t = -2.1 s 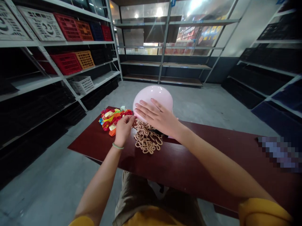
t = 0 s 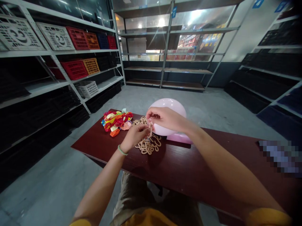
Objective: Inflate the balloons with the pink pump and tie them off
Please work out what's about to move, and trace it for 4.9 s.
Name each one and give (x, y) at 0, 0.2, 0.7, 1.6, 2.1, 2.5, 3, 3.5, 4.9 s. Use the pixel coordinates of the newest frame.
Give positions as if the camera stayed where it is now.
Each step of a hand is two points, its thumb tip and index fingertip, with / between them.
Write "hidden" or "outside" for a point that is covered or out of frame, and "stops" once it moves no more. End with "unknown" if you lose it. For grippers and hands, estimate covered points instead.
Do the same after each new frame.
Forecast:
light pink balloon: (168, 116) (161, 119) (165, 121) (170, 113) (167, 118) (169, 119) (159, 117) (168, 109) (170, 134)
tan elastic band: (151, 127) (153, 130) (153, 134) (150, 128) (152, 129) (156, 129) (161, 126) (158, 128) (162, 119)
left hand: (151, 129)/(150, 135) (151, 130)/(149, 135) (150, 131)/(150, 136) (149, 125)/(150, 130) (152, 128)/(154, 131) (155, 129)/(156, 132) (155, 128)/(154, 133) (155, 127)/(154, 131) (157, 127)/(160, 126)
right hand: (152, 119)/(149, 121) (150, 119)/(146, 123) (150, 120)/(148, 121) (147, 134)/(143, 135) (159, 138)/(155, 129) (162, 132)/(159, 125) (173, 124)/(170, 125) (167, 130)/(161, 131) (170, 113)/(165, 114)

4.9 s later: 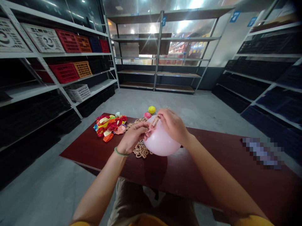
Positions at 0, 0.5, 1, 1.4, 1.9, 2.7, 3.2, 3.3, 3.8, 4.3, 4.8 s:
light pink balloon: (162, 136) (163, 140) (163, 142) (170, 144) (167, 157) (162, 127) (160, 130) (158, 124) (165, 146) (167, 140) (163, 132)
tan elastic band: (155, 122) (153, 131) (154, 133) (152, 137) (148, 135) (151, 136) (144, 135) (145, 134) (145, 136) (142, 131) (141, 135)
left hand: (149, 130)/(153, 129) (154, 140)/(153, 143) (152, 134)/(150, 143) (154, 144)/(151, 151) (150, 141)/(150, 152) (147, 133)/(147, 141) (153, 139)/(150, 139) (154, 140)/(151, 140) (155, 141)/(151, 143) (149, 133)/(147, 134) (148, 136)/(147, 136)
right hand: (161, 116)/(157, 117) (158, 123)/(154, 125) (159, 126)/(154, 126) (153, 131)/(149, 130) (147, 126)/(146, 124) (162, 134)/(161, 139) (163, 138)/(159, 137) (158, 134)/(154, 136) (154, 136)/(155, 138) (156, 134)/(155, 137) (154, 134)/(153, 136)

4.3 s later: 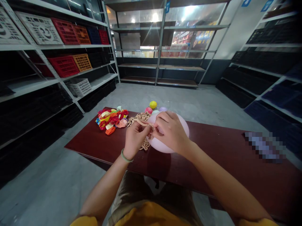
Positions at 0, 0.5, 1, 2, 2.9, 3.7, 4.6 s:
light pink balloon: (168, 132) (164, 125) (162, 135) (164, 139) (161, 116) (163, 114) (177, 88)
tan elastic band: (144, 124) (143, 128) (143, 129) (147, 128) (149, 125) (155, 133) hidden
left hand: (151, 126)/(149, 126) (149, 129)/(149, 129) (150, 131)/(148, 131) (151, 127)/(149, 128) (152, 124)/(148, 126) (160, 134)/(157, 136) (130, 117)/(131, 116)
right hand: (157, 127)/(156, 130) (156, 126)/(154, 128) (155, 128)/(155, 132) (166, 128)/(160, 127) (165, 130)/(160, 129) (173, 123)/(181, 113) (172, 95)/(184, 92)

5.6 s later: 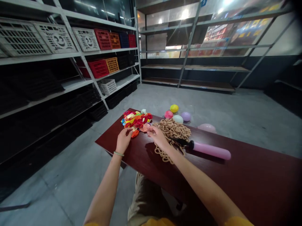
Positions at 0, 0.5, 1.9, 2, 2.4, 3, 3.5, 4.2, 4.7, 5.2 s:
orange balloon: (135, 134) (133, 134) (182, 143) (182, 143) (167, 142) (166, 132) (163, 129) (165, 131) (155, 129) (153, 123)
pink hand pump: (206, 149) (206, 149) (206, 149) (206, 149) (200, 146) (212, 155) (199, 163) (190, 161) (182, 165) (189, 171)
left hand: (133, 131)/(133, 130) (129, 132)/(130, 131) (189, 163)/(189, 165) (188, 161)/(187, 163) (170, 139)/(170, 140) (166, 133)/(169, 129) (166, 129)/(167, 126) (171, 132)/(170, 130) (161, 125)/(164, 130) (160, 124)/(162, 128)
right hand: (147, 132)/(146, 130) (135, 137)/(135, 135) (187, 136)/(187, 134) (188, 136)/(187, 134) (200, 149)/(195, 138) (221, 168)/(218, 151) (210, 175)/(204, 156) (201, 174)/(197, 155) (189, 180)/(188, 159) (197, 186)/(194, 166)

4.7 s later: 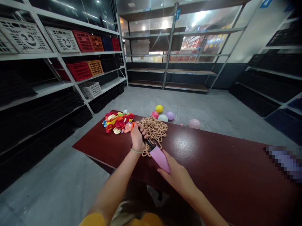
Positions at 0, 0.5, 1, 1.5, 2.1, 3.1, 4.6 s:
orange balloon: (132, 126) (130, 120) (137, 119) (127, 114) (134, 116) (119, 112) (126, 114)
pink hand pump: (158, 157) (163, 161) (157, 153) (161, 163) (156, 151) (161, 163) (169, 164)
left hand: (138, 122)/(140, 126) (136, 121)/(138, 125) (144, 126)/(146, 131) (135, 120)/(136, 124) (140, 123)/(141, 127) (131, 120)/(132, 123) (136, 119)/(138, 124)
right hand: (162, 168)/(162, 150) (168, 172)/(166, 155) (160, 163)/(160, 148) (166, 176)/(165, 158) (159, 161)/(159, 146) (168, 175)/(166, 157) (176, 177)/(174, 158)

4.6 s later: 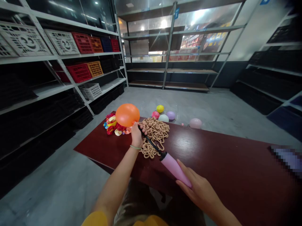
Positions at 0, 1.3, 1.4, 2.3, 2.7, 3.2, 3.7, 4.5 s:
orange balloon: (127, 116) (137, 117) (138, 117) (131, 113) (128, 114) (127, 109) (131, 109) (132, 113)
pink hand pump: (172, 166) (159, 153) (160, 154) (162, 157) (168, 160) (167, 160) (161, 152) (162, 155)
left hand: (138, 121)/(139, 125) (145, 125)/(146, 130) (144, 124)/(145, 129) (140, 123)/(141, 127) (140, 121)/(141, 125) (139, 121)/(140, 125) (144, 123)/(146, 128) (143, 123)/(145, 128)
right hand: (179, 179)/(177, 159) (165, 164)/(165, 148) (165, 165)/(165, 149) (169, 169)/(168, 152) (175, 171)/(173, 154) (173, 172)/(172, 154) (164, 162)/(164, 146) (167, 164)/(166, 150)

